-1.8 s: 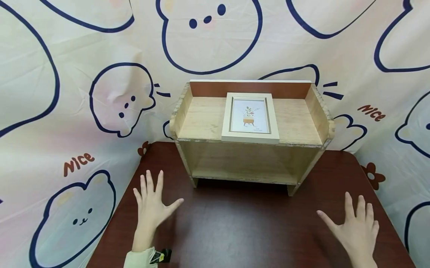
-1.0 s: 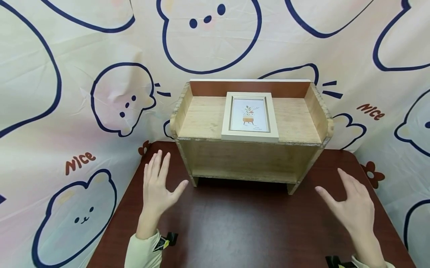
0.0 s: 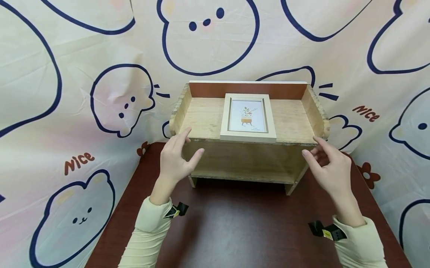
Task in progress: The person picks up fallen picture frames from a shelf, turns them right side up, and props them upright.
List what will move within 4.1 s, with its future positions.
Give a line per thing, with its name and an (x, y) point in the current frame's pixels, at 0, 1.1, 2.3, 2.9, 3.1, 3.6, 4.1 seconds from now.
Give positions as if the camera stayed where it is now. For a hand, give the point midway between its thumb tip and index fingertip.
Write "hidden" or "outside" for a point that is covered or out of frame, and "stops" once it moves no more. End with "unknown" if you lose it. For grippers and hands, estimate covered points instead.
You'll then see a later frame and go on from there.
left hand: (192, 139) (208, 115) (224, 118) (222, 122) (224, 120) (221, 115) (220, 114)
right hand: (304, 144) (278, 116) (262, 120) (262, 122) (262, 121) (263, 117) (266, 113)

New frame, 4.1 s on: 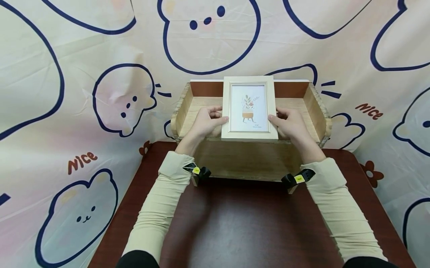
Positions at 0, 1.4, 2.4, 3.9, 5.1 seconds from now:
cream picture frame with potted plant print: (249, 108) (251, 96) (252, 93) stops
right hand: (267, 111) (269, 106) (269, 105) (267, 98) (264, 90)

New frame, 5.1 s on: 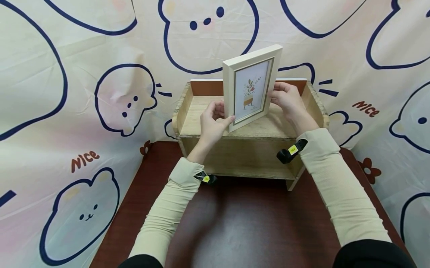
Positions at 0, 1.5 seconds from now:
left hand: (226, 111) (220, 73)
right hand: (263, 88) (263, 51)

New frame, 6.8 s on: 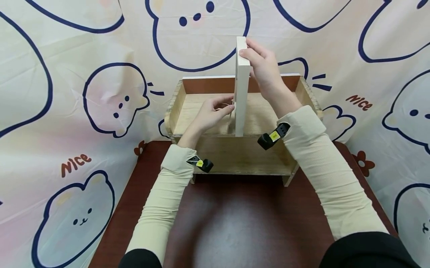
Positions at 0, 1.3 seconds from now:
left hand: (230, 101) (219, 97)

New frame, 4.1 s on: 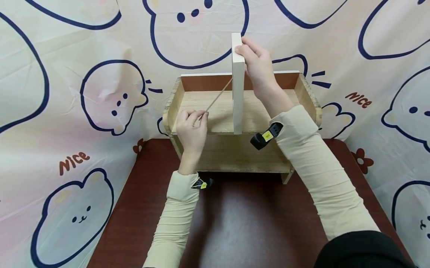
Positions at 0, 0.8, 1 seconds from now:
cream picture frame with potted plant print: (238, 85) (227, 86) (224, 86)
right hand: (234, 41) (217, 43) (211, 44)

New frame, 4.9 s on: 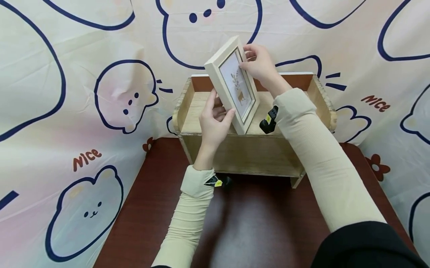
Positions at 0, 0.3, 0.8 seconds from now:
cream picture frame with potted plant print: (234, 85) (240, 83) (244, 81)
left hand: (223, 97) (221, 93) (217, 87)
right hand: (235, 57) (248, 54) (260, 54)

